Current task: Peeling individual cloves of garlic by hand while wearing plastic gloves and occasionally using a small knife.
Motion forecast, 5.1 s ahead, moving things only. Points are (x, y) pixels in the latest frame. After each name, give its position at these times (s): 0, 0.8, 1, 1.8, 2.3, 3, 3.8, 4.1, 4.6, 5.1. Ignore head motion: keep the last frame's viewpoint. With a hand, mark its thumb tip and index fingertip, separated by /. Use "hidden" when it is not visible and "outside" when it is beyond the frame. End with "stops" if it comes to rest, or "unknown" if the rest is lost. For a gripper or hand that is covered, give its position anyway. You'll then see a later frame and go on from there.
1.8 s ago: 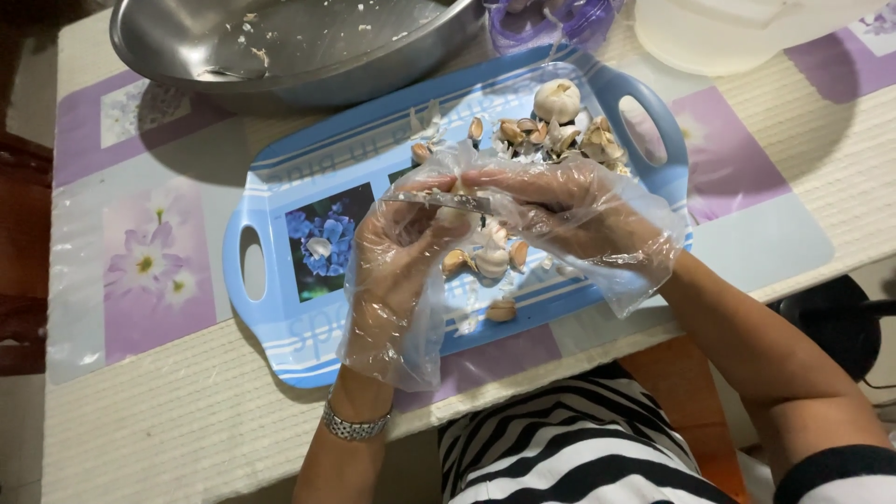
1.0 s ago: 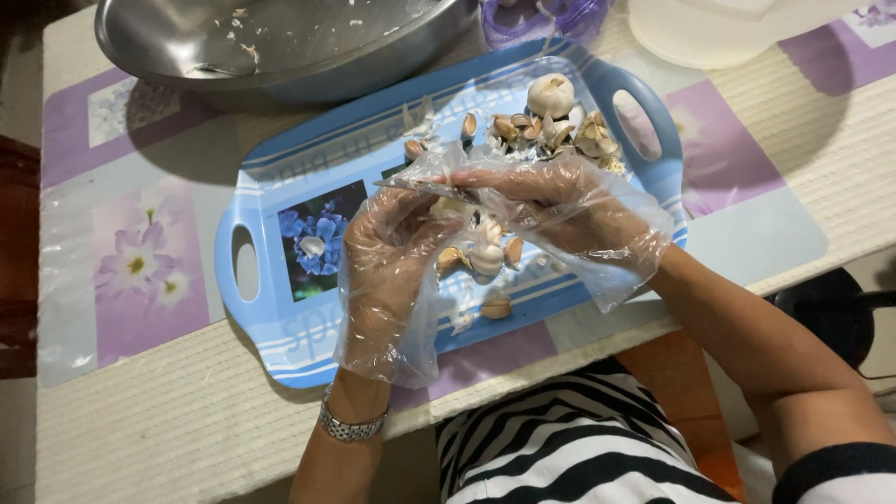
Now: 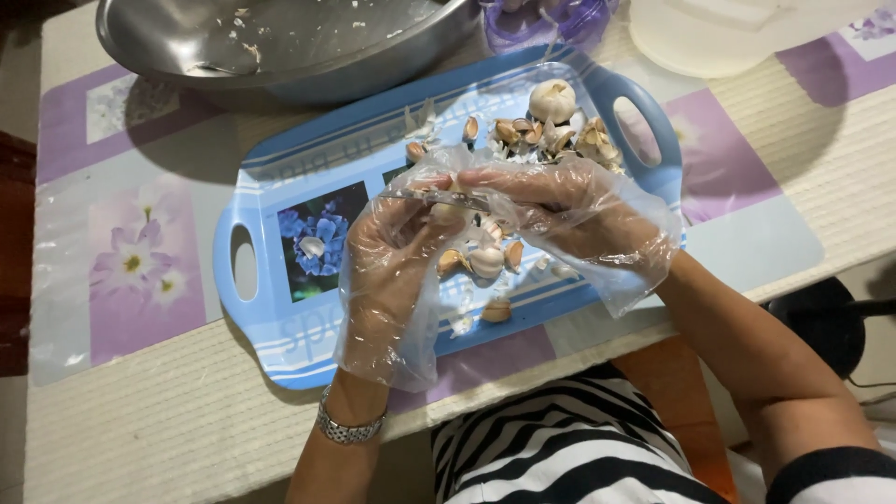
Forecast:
small knife with dark green handle: (479, 203) (476, 192) (470, 183) (498, 151) (495, 153) hidden hidden hidden hidden hidden
large garlic clove: (448, 209) (455, 202) (456, 198) (464, 200) (454, 194) (459, 192) (479, 202) (485, 205) (490, 212) (486, 213)
left hand: (452, 216)/(442, 178) (465, 216)/(447, 179) (464, 215)/(450, 177) (464, 216)/(457, 178) (448, 212)/(455, 179) (445, 200)/(456, 178) (499, 216)/(475, 187) (501, 221)/(482, 189) (498, 227)/(478, 205) (482, 214)/(465, 200)
right hand: (515, 220)/(473, 181) (512, 213)/(469, 190) (504, 197)/(468, 179) (517, 163)/(486, 152) (523, 173)/(490, 139) (519, 176)/(512, 153) (497, 194)/(497, 191) (503, 203)/(502, 193) (505, 196)/(508, 196) (481, 201)/(489, 208)

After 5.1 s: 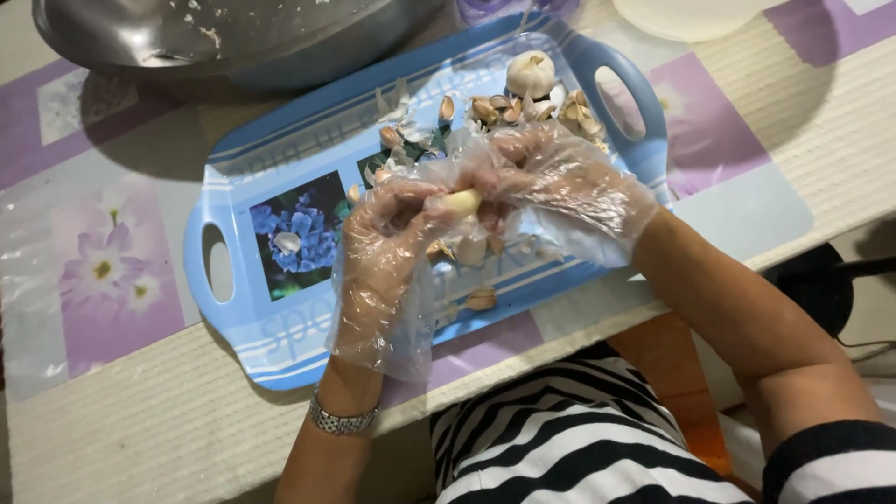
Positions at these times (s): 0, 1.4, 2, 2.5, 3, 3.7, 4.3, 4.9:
partial garlic bulb: (469, 248) (469, 248) (462, 240) (479, 238) (452, 181) (441, 180) (452, 176) (450, 181)
left hand: (457, 205)/(439, 190) (414, 194)/(402, 206) (383, 227)/(434, 201) (479, 257)/(475, 199) (453, 171)/(450, 149) (447, 172)/(448, 168) (449, 173)/(454, 151) (460, 181)/(451, 181)
right hand: (454, 191)/(464, 197) outside (507, 154)/(501, 140) (494, 238)/(492, 228) (472, 182)/(461, 165) (448, 193)/(446, 179) (447, 182)/(432, 167) (454, 191)/(443, 173)

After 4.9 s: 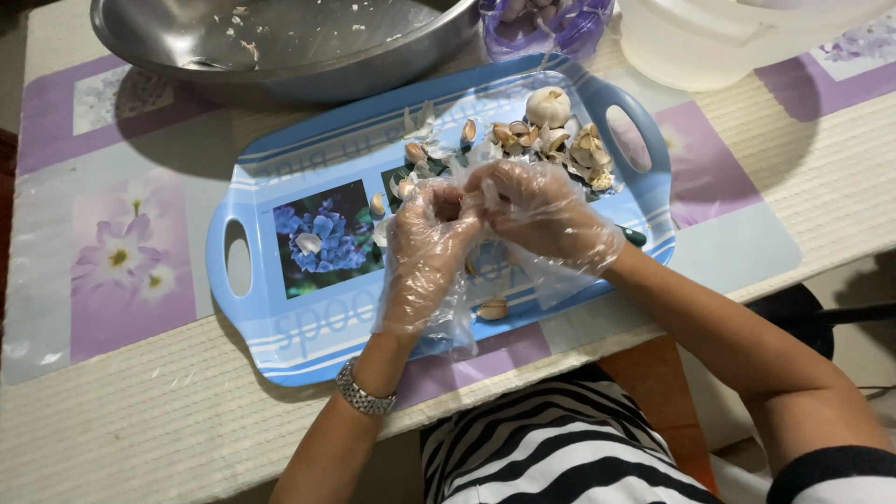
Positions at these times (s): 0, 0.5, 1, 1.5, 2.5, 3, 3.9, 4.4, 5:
small knife with dark green handle: (563, 209) (563, 209) (563, 209) (537, 204) hidden hidden (483, 197) (486, 188) (500, 191)
small garlic clove: hidden hidden hidden (462, 196) (456, 182) (448, 175) (464, 188) (468, 189) (483, 197)
left hand: (492, 201)/(481, 201) (484, 201)/(480, 200) (491, 212)/(490, 206) (467, 197)/(461, 182) (453, 187)/(457, 168) (452, 185)/(452, 162) (458, 193)/(468, 183) (433, 210)/(462, 189) (461, 188)/(476, 210)
right hand: (480, 211)/(470, 193) (471, 213)/(475, 204) (474, 205)/(469, 205) (512, 189)/(517, 172) (525, 200)/(506, 203) (516, 180)/(465, 151) (507, 207)/(479, 153) (492, 207)/(469, 177) (536, 175)/(491, 161)

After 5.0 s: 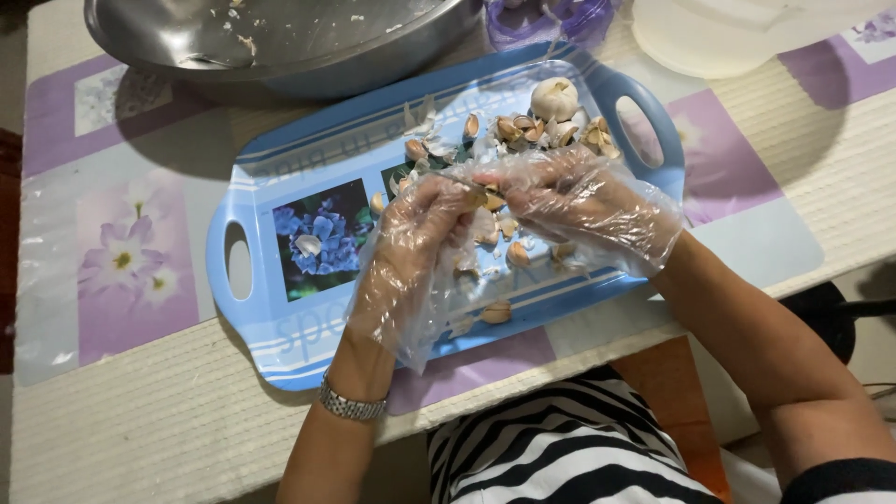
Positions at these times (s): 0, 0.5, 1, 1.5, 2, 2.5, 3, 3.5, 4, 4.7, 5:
small knife with dark green handle: (501, 192) (526, 194) (551, 195) (576, 197) (576, 197) (576, 197) (576, 197) (576, 197) hidden hidden hidden
small garlic clove: (483, 197) (474, 203) (480, 204) (487, 216) (481, 209) (471, 206) (481, 199) (492, 208) (480, 201) (490, 206) (490, 203)
left hand: (460, 188)/(476, 211) (466, 193)/(482, 192) (470, 196)/(464, 188) (478, 208)/(490, 213) (498, 219)/(492, 198) (459, 201)/(458, 193) (478, 202)/(460, 202) (492, 205)/(475, 202) (476, 202)/(466, 190) (491, 206)/(472, 194) (495, 206)/(491, 187)
right hand: (539, 173)/(492, 159) (523, 201)/(520, 203) (500, 198)/(503, 183) (517, 157)/(499, 170) (502, 201)/(500, 210) (535, 182)/(519, 198) (490, 196)/(517, 209) (501, 197)/(512, 190) (541, 178)/(516, 176) (513, 207)/(508, 205) (505, 205)/(509, 199)

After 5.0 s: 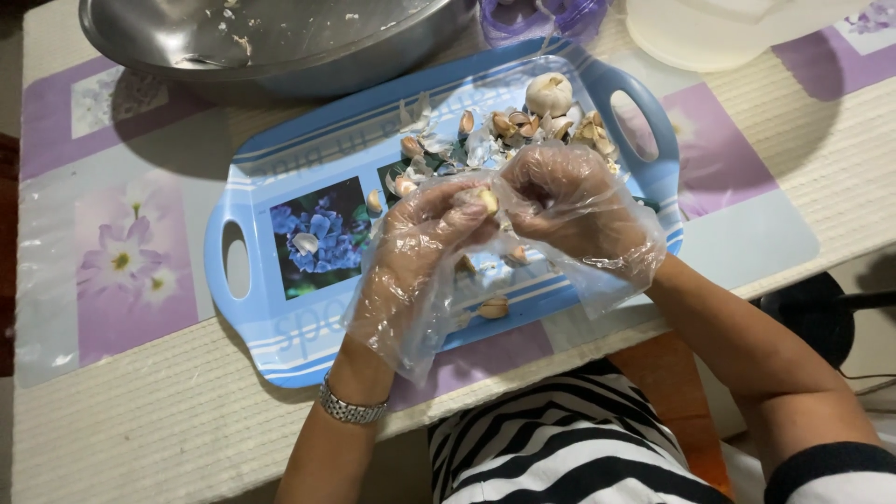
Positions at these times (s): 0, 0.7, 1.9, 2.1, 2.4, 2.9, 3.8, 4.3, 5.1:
left hand: (490, 204)/(486, 184) (483, 212)/(485, 182) (495, 200)/(478, 182) (500, 207)/(482, 185) (507, 217)/(489, 177) (496, 220)/(480, 180) (502, 214)/(498, 179) (496, 220)/(493, 185) (474, 220)/(486, 190)
right hand: (501, 202)/(505, 196) (525, 166)/(527, 151) (506, 207)/(516, 200) (506, 203)/(512, 191) (500, 203)/(507, 184) (503, 195)/(501, 187) (517, 187)/(503, 180) (505, 198)/(518, 192) (502, 191)/(489, 167)

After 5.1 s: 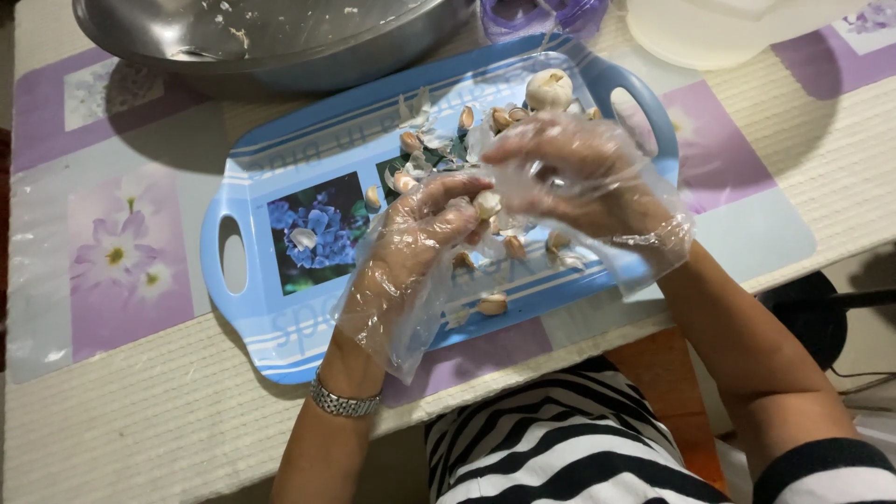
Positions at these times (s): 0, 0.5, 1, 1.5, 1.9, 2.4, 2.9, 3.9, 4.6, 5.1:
small garlic clove: (486, 206) (486, 212) (473, 185) (485, 193) (487, 200) (489, 200) (502, 197) (483, 200) (477, 181) (481, 195)
left hand: (474, 215)/(485, 185) (482, 210)/(493, 194) (463, 193)/(462, 170) (482, 201)/(484, 173) (488, 209)/(491, 176) (488, 203)/(490, 175) (500, 195)/(497, 169) (483, 200)/(479, 182) (484, 191)/(466, 169) (488, 201)/(468, 182)
right hand: (502, 186)/(489, 162) (510, 175)/(501, 198) (493, 178)/(495, 197) (499, 188)/(498, 202) (494, 190)/(492, 203) (495, 186)/(494, 197) (501, 186)/(502, 196) (523, 165)/(524, 161) (487, 187)/(488, 180) (497, 198)/(503, 189)

